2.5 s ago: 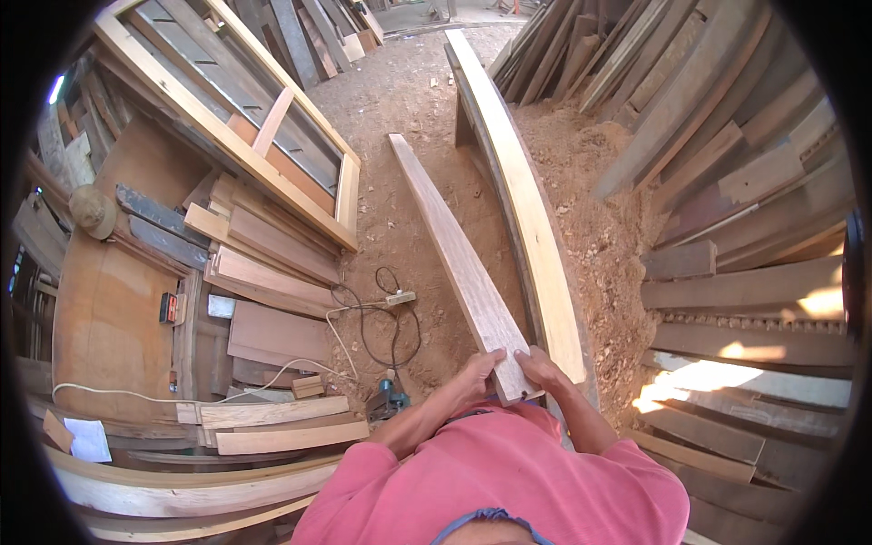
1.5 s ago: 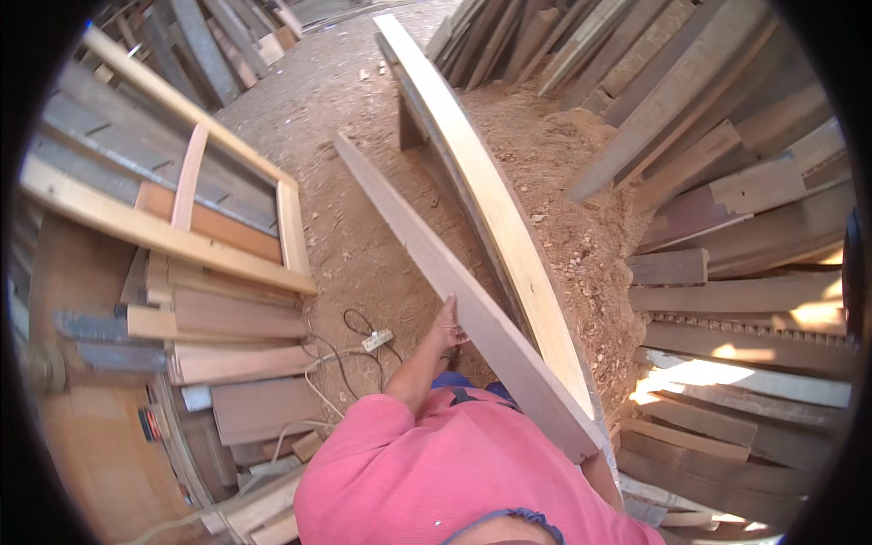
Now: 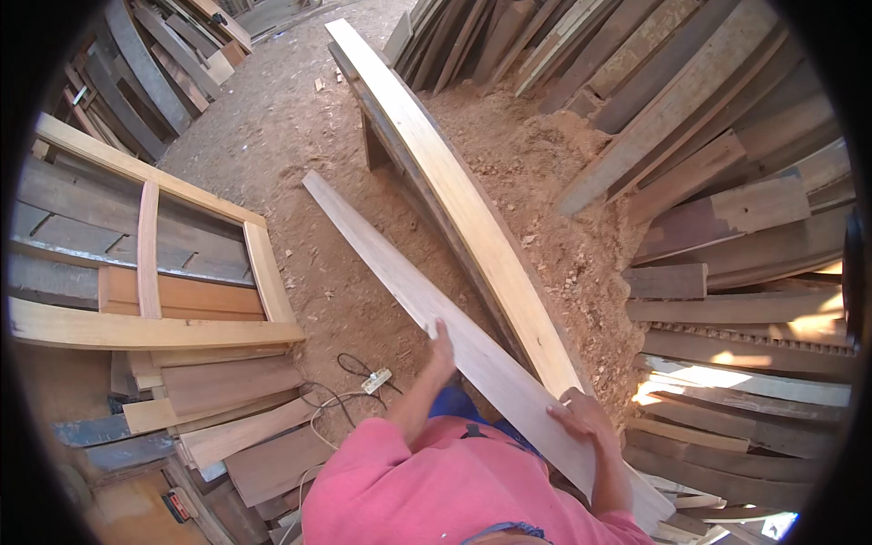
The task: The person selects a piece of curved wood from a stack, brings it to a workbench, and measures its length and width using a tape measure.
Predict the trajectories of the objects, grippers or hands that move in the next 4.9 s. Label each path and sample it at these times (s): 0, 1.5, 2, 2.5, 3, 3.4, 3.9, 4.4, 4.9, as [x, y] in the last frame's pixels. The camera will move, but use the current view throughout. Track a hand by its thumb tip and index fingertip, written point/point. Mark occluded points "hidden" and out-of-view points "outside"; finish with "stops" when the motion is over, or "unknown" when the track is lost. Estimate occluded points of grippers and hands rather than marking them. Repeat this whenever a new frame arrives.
pale pinkish-grey wooden plank: [466, 341] [461, 313] [454, 294] [453, 292] [456, 293] [441, 255] [432, 226] stops
light yellow wooden plank: [470, 211] [470, 211] [470, 211] [471, 251] [461, 264] [445, 245] [443, 223] stops
left hand: [441, 320]/[449, 330] [449, 296]/[446, 299] [439, 272]/[434, 275] [443, 253]/[438, 261] [443, 249]/[437, 261] [442, 252]/[439, 262] [434, 228]/[431, 238] [435, 226]/[432, 239] [442, 227]/[437, 236]
right hand: [548, 410]/[564, 404] [541, 450]/[557, 447] [520, 436]/[536, 435] [542, 374]/[566, 361] [540, 375]/[568, 363] [539, 381]/[568, 371] [533, 350]/[558, 342] [534, 335]/[554, 335] [542, 330]/[561, 326]

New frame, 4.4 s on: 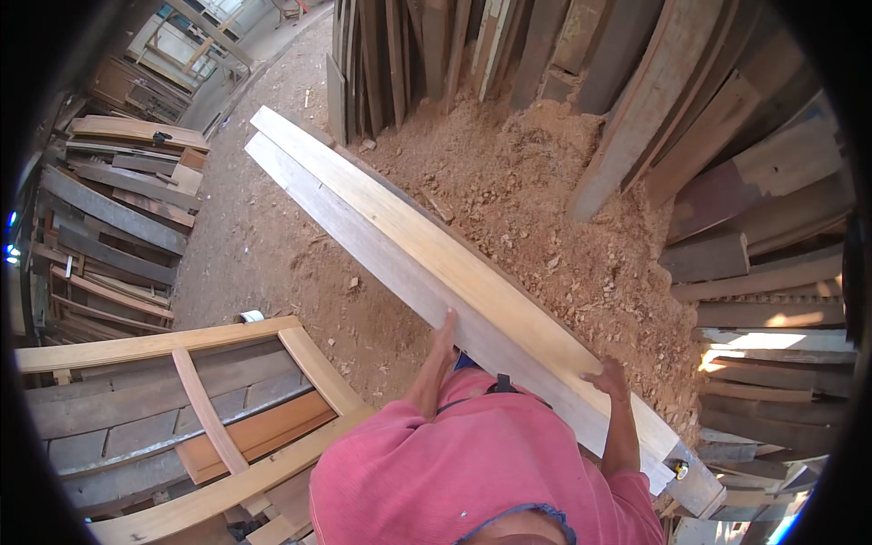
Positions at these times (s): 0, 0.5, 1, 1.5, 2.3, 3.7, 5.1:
light yellow wooden plank: [461, 272] [464, 268] [461, 262] [474, 272] [472, 274] [457, 287] [517, 309]
left hand: [451, 310]/[455, 315] [459, 307]/[458, 310] [475, 327]/[475, 325] [480, 323]/[480, 320] [466, 246]/[420, 248] [438, 280]/[432, 267] [481, 268]/[480, 250]
right hand: [581, 378]/[601, 365] [588, 369]/[606, 353] [591, 370]/[607, 350] [596, 377]/[626, 353] [592, 390]/[614, 372] [568, 409]/[594, 368] [577, 341]/[600, 334]

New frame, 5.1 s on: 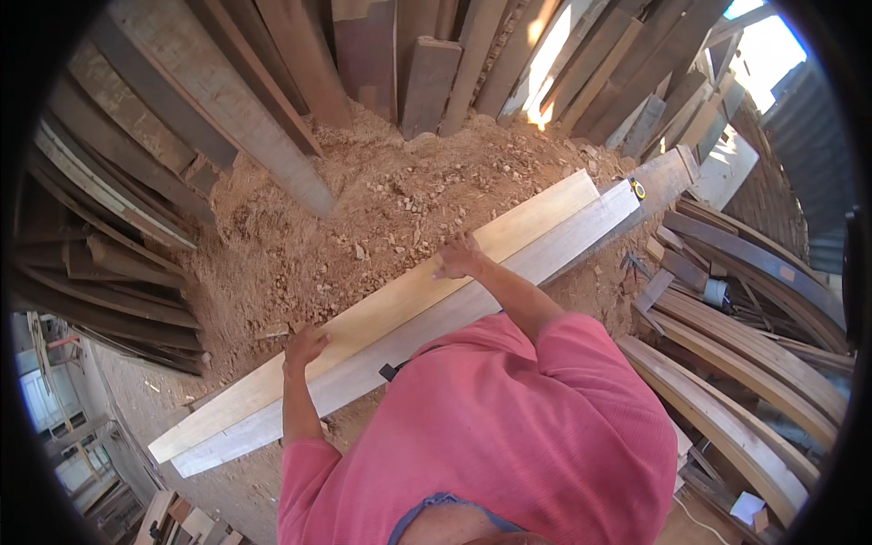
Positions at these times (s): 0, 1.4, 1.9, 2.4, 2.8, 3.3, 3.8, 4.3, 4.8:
pale pinkish-grey wooden plank: [413, 337] [353, 375] [352, 374] [367, 360] [369, 361] [362, 378] [347, 383] [351, 380] [369, 370]
light yellow wooden plank: [388, 307] [321, 349] [321, 346] [335, 332] stops
left hand: [330, 340]/[315, 330] [332, 395]/[344, 376] [334, 390]/[350, 376] [358, 373]/[371, 356] [353, 384]/[356, 358] [350, 400]/[356, 373] [342, 393]/[346, 377] [345, 408]/[345, 383] [335, 394]/[342, 374]
right hand: [434, 276]/[440, 244] [454, 271]/[448, 236] [425, 280]/[428, 251] [456, 267]/[460, 242] [466, 257]/[464, 227] [497, 295]/[510, 294] [466, 317]/[480, 302] [458, 310]/[479, 299] [441, 324]/[449, 308]

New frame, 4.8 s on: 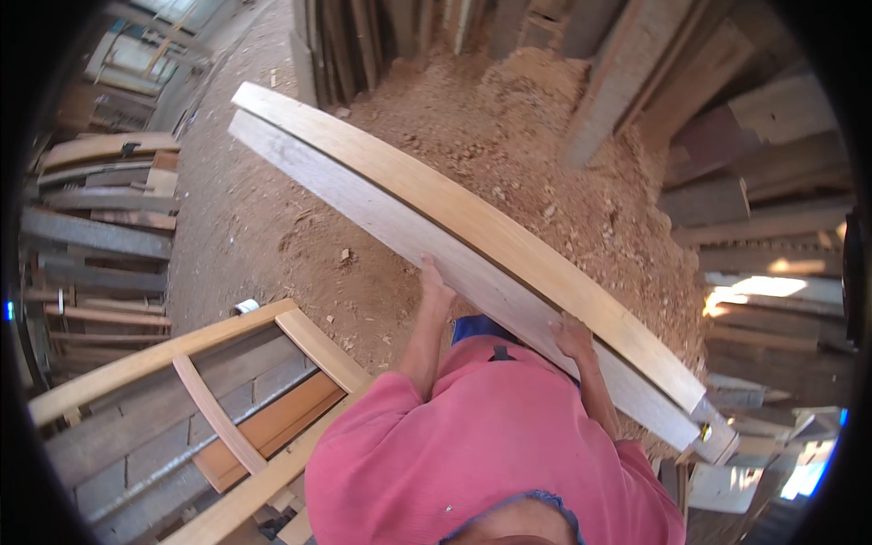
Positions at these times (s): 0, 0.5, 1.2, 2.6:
pale pinkish-grey wooden plank: [463, 275] [527, 316] [536, 319] [617, 348]
left hand: [424, 254]/[443, 251] [421, 246]/[433, 245] [395, 219]/[409, 223] [569, 337]/[608, 306]
right hand: [553, 320]/[564, 319] [608, 401]/[600, 399] [592, 366]/[581, 370] [535, 459]/[528, 457]

